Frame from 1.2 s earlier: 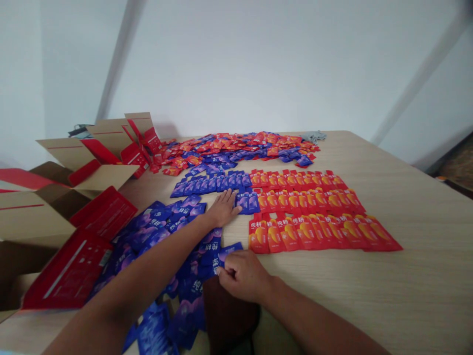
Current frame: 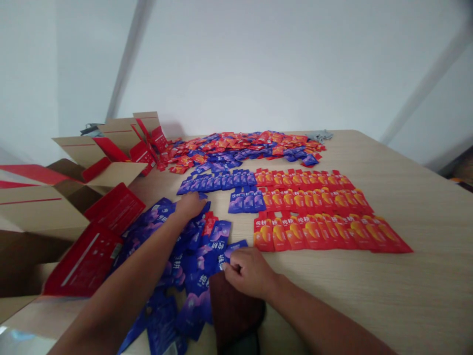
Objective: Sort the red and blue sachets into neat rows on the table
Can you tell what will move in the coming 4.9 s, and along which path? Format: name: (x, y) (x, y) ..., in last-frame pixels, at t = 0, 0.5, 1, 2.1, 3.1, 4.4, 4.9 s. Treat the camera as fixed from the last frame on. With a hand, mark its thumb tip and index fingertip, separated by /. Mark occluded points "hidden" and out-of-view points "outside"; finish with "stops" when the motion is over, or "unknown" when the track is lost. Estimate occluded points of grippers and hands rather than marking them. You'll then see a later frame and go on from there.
blue sachet: (200, 199) (202, 202) (212, 199) (231, 201) (230, 203) stops
blue sachet: hidden hidden hidden hidden (198, 208) (206, 207) (211, 213)
left hand: (207, 200)/(199, 199) (206, 208)/(201, 193) (208, 200)/(217, 196) (232, 203)/(231, 199) (232, 209)/(233, 197) (213, 214)/(207, 203) (215, 220)/(213, 211)
right hand: (227, 267)/(238, 274) (227, 266)/(239, 274) (228, 266)/(238, 274) (227, 267)/(238, 273) (227, 267)/(238, 274) (223, 268)/(220, 269) (201, 270)/(205, 239)

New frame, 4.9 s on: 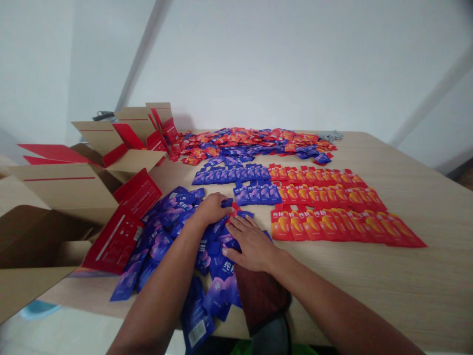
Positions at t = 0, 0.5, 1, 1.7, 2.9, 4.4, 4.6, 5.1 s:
blue sachet: (226, 203) (222, 200) (220, 198) (220, 193) (235, 194) stops
left hand: (232, 209)/(228, 201) (227, 203)/(223, 200) (223, 200)/(219, 193) (218, 190)/(222, 190) (241, 201)/(237, 191) (231, 262)/(223, 234) (230, 261)/(222, 235) (229, 259)/(221, 236)
right hand: (224, 253)/(225, 225) (227, 255)/(223, 231) (227, 257)/(224, 233) (227, 256)/(223, 233) (227, 256)/(224, 232) (232, 251)/(228, 232) (233, 245)/(230, 225) (284, 311)/(264, 289)

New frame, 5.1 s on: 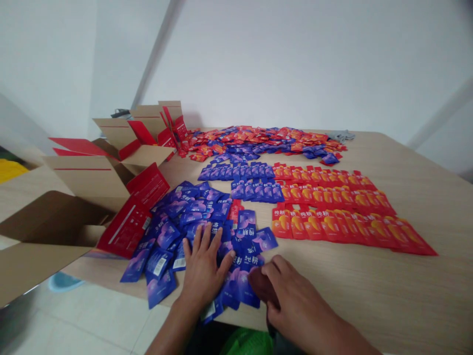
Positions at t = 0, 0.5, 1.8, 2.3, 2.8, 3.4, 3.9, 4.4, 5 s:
dark brown cloth: (263, 287) (306, 280) (306, 291) stops
blue sachet: hidden (216, 196) (219, 193) (216, 184) (254, 212) (261, 227) (261, 222) (262, 224) hidden
blue sachet: hidden hidden hidden hidden hidden (205, 206) (230, 199) (251, 218) (264, 222)
left hand: (228, 252)/(222, 229) (228, 254)/(221, 232) (212, 201)/(222, 199) (220, 189)/(223, 188) (245, 208)/(239, 209) (209, 213)/(211, 203) (224, 203)/(226, 203) (246, 202)/(245, 208) (206, 192)/(201, 189)
right hand: (277, 304)/(260, 282) (332, 304)/(307, 286) (244, 253)/(237, 244) (245, 220)/(243, 217) (258, 203)/(252, 205) (257, 207)/(259, 211) (266, 205)/(259, 205) (261, 211)/(260, 211) (262, 203)/(258, 207)

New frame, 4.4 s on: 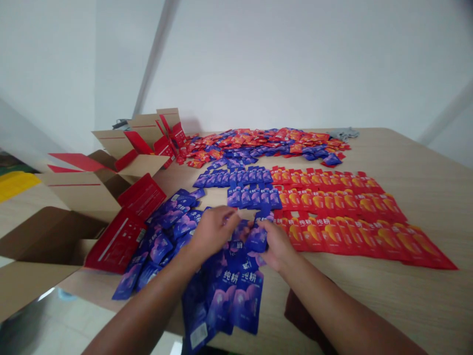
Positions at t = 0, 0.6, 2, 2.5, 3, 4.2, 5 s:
blue sachet: (245, 229) (259, 234) hidden hidden hidden hidden hidden
blue sachet: (196, 195) (199, 196) (255, 233) hidden hidden hidden hidden
stack of blue sachets: hidden (258, 235) (256, 234) (257, 232) (258, 231) (261, 228) (264, 227)
blue sachet: hidden hidden hidden (179, 207) (175, 208) (251, 230) (234, 252)
left hand: (238, 213)/(239, 218) (202, 200)/(198, 197) (222, 225)/(228, 215) (191, 204)/(184, 201) (179, 211)/(177, 203) (249, 238)/(258, 226) (238, 233)/(242, 232)
right hand: (257, 221)/(255, 220) (257, 212)/(253, 217) (251, 231)/(249, 224) (251, 230)/(249, 222) (252, 229)/(253, 221) (264, 210)/(255, 215) (265, 216)/(259, 214)

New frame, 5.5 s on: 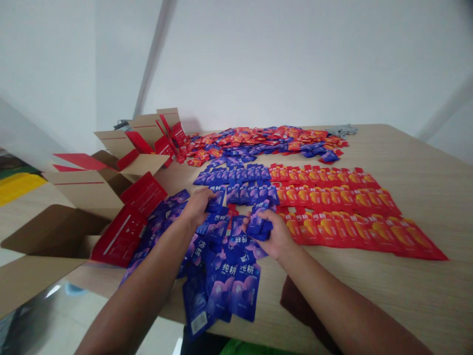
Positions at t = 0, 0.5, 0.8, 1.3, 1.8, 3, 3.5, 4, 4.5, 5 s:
blue sachet: (216, 202) (223, 197) (226, 195) (226, 193) (226, 193) (226, 193) (226, 193) hidden hidden hidden
blue sachet: (220, 211) (220, 211) (220, 211) (228, 211) (228, 218) (214, 186) (218, 194) (218, 193) (218, 193) hidden
blue sachet: hidden hidden hidden hidden hidden hidden hidden (251, 220) (248, 216) (222, 194)
right hand: (259, 213)/(257, 212) (256, 215)/(254, 213) (256, 215)/(254, 214) (256, 214)/(254, 213) (256, 214)/(253, 212) (249, 215)/(250, 214) (253, 213)/(253, 212) (249, 215)/(252, 213) (246, 218)/(247, 214) (247, 219)/(251, 217)

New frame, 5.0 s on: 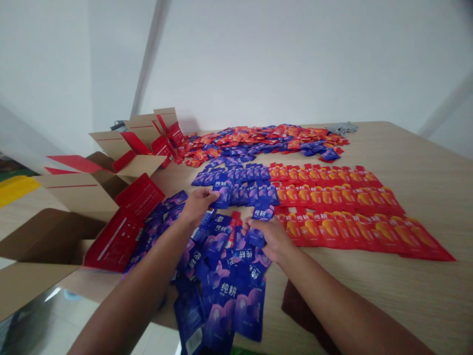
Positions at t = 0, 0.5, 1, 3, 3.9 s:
blue sachet: (221, 195) (215, 195) (210, 196) stops
blue sachet: hidden hidden (250, 228) (202, 196) (199, 195)
blue sachet: hidden hidden hidden (259, 222) (237, 207)
right hand: (247, 221)/(251, 218) (247, 220)/(250, 218) (252, 220)/(252, 215) (251, 211)/(251, 214) (239, 227)/(241, 227)

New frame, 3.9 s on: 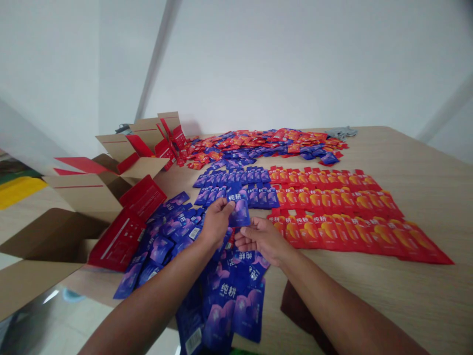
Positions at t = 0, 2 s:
blue sachet: (237, 208) (179, 194)
left hand: (234, 201)/(228, 210) (183, 200)/(175, 193)
right hand: (239, 227)/(241, 228) (264, 280)/(255, 275)

